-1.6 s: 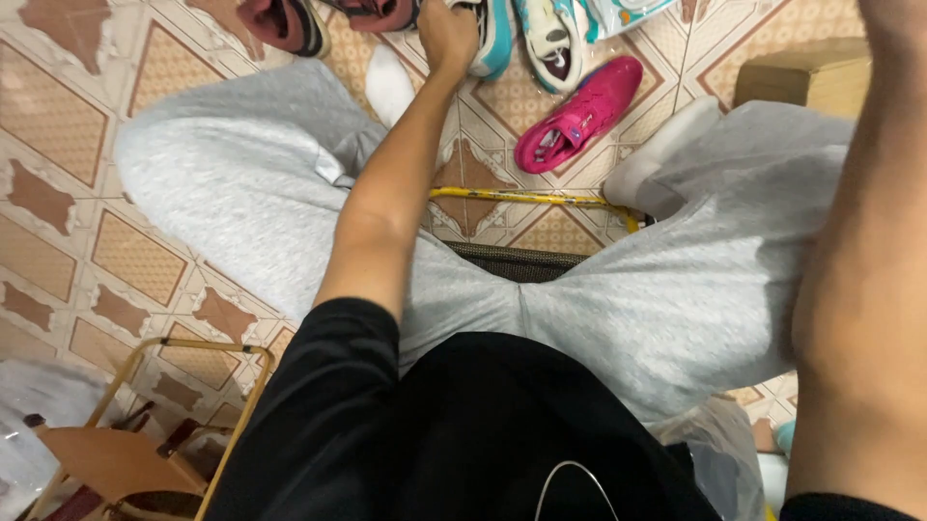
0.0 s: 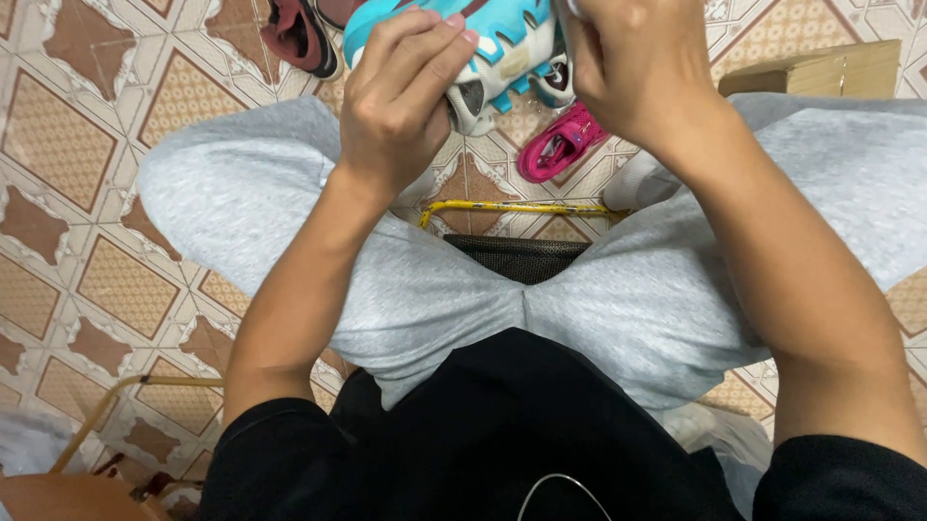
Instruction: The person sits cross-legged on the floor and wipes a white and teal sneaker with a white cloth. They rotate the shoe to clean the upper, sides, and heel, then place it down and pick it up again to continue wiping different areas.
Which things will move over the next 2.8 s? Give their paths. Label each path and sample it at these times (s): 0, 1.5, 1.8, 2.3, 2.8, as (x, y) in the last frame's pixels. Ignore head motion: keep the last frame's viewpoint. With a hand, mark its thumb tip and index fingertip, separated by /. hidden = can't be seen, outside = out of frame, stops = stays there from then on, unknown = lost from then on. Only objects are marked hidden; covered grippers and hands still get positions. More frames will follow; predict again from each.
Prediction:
white and teal sneaker: (490, 36) (494, 115) (526, 152) (555, 171) (531, 143)
white wiping cloth: (568, 20) (536, 104) (520, 101) (499, 93) (538, 90)
left hand: (433, 53)/(473, 33) (522, 172)/(544, 172) (553, 198)/(557, 197) (548, 182)/(552, 183) (523, 149)/(537, 160)
right hand: (575, 14)/(590, 36) (561, 128)/(534, 120) (558, 118)/(544, 121) (537, 119)/(527, 118) (582, 124)/(548, 116)

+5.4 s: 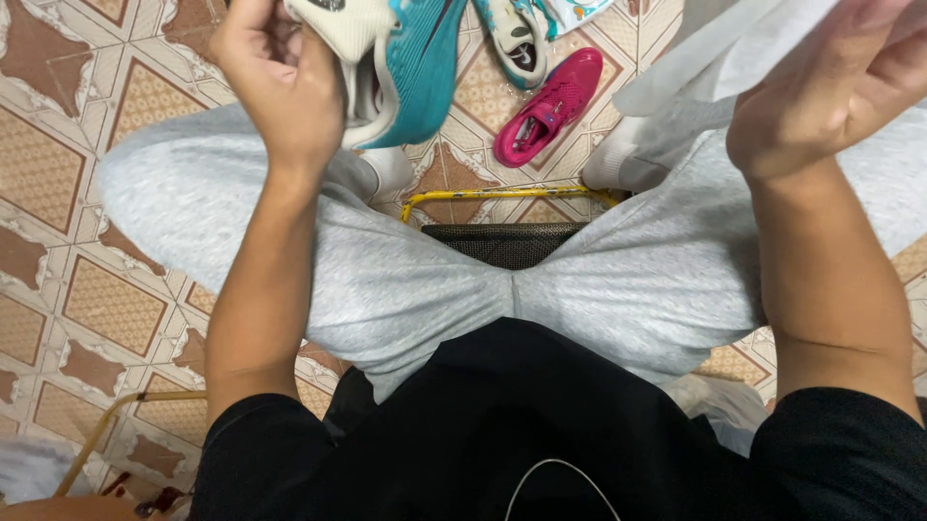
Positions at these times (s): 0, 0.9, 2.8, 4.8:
white and teal sneaker: (398, 43) (449, 45) (421, 76) hidden
white wiping cloth: (724, 51) (598, 37) (486, 45) (436, 113)
left hand: (311, 3)/(315, 25) (378, 26)/(381, 16) (364, 52)/(362, 47) unknown
right hand: (892, 8)/outside outside/(678, 30) (552, 69)/(511, 42) (486, 118)/(457, 125)

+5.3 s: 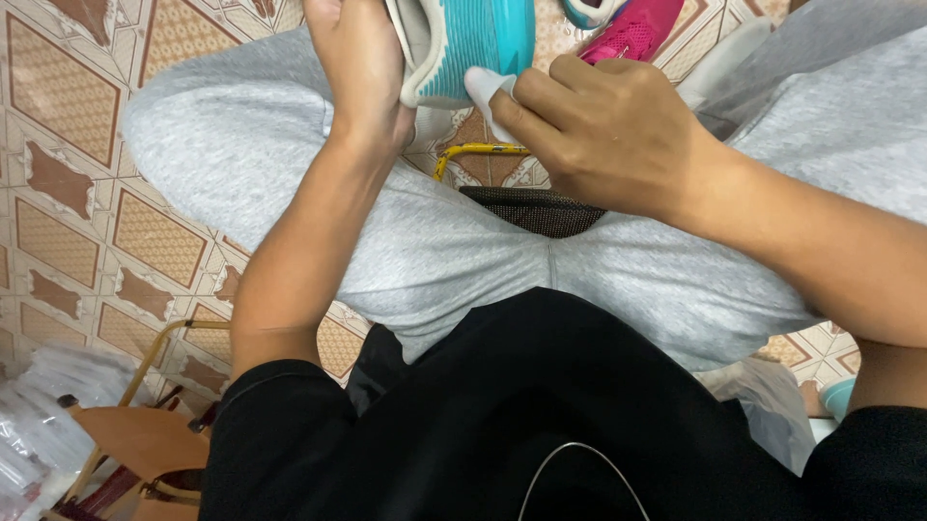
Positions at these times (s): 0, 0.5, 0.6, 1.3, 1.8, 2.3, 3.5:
white and teal sneaker: hidden hidden (476, 22) outside outside outside (598, 45)
white wiping cloth: (490, 95) (544, 33) (561, 12) outside outside outside outside
right hand: (552, 95)/(512, 98) (621, 30)/(522, 11) (633, 20)/outside outside outside outside (719, 5)/outside

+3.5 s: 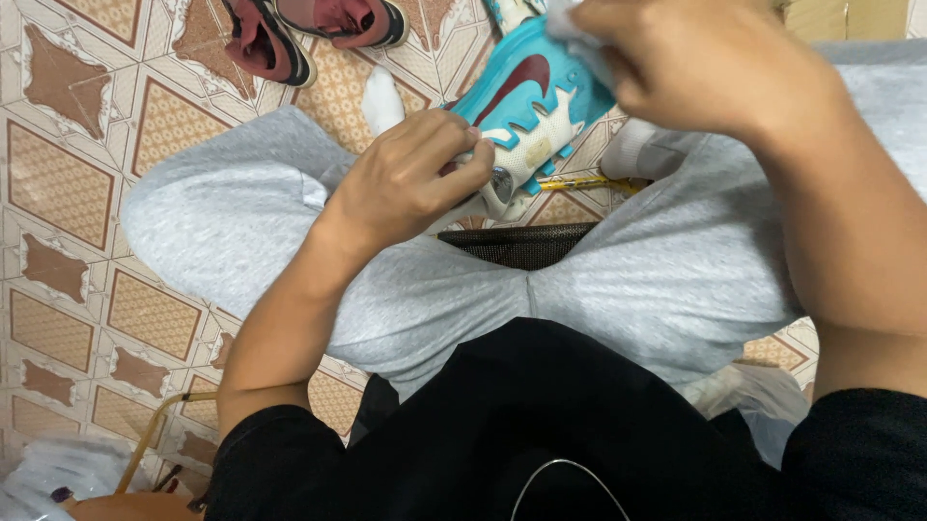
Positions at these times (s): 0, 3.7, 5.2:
white and teal sneaker: (521, 113) (487, 213) (480, 148)
white wiping cloth: (577, 32) (553, 224) (552, 134)
left hand: (454, 129)/(482, 152) (494, 186)/(493, 186) (490, 193)/(528, 121)
right hand: (623, 67)/(604, 51) (529, 199)/(518, 204) (559, 125)/(540, 116)

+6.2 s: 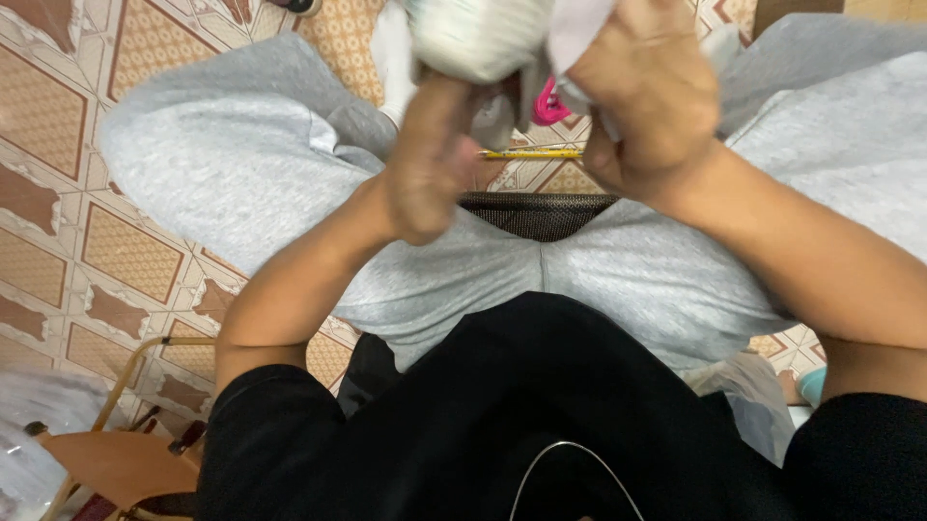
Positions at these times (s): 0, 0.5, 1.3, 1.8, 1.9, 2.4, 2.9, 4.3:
white and teal sneaker: (481, 32) (479, 23) (487, 12) (484, 10) (483, 10) (495, 25) (502, 28) (474, 18)
white wiping cloth: (577, 36) (632, 70) (674, 44) (607, 49) (613, 36) (589, 16) (588, 20) (554, 61)
left hand: (471, 149)/(493, 63) (426, 117)/(476, 4) (413, 116)/(455, 7) (431, 131)/(483, 19) (430, 132)/(483, 19) (493, 186)/(514, 112) (483, 184)/(510, 122) (261, 124)/outside
right hand: (611, 84)/(551, 43) outside (774, 7)/(746, 81) outside/(653, 12) outside/(632, 23) (602, 39)/(603, 23) (612, 43)/(599, 2) (589, 59)/outside

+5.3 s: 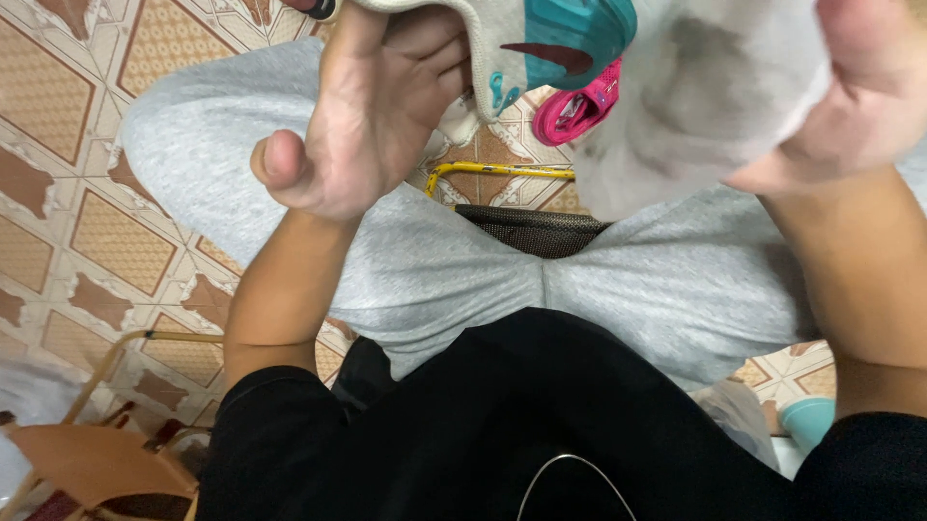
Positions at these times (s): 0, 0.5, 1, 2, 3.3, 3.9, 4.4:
white and teal sneaker: (529, 36) (516, 42) (507, 39) (497, 46) (455, 24) (483, 28) (469, 26)
white wiping cloth: (702, 94) (753, 64) (748, 22) (665, 55) (749, 51) (650, 43) (629, 14)
left hand: (290, 146)/(424, 24) (295, 161)/outside (493, 245)/(534, 87) (522, 262)/(536, 133) (461, 239)/(480, 107) (489, 246)/(506, 81) (537, 237)/(523, 65)
right hand: (852, 2)/outside (850, 64)/outside (659, 107)/(789, 69) (562, 171)/(650, 88) (831, 13)/outside (714, 97)/(707, 54) (605, 72)/(573, 50)

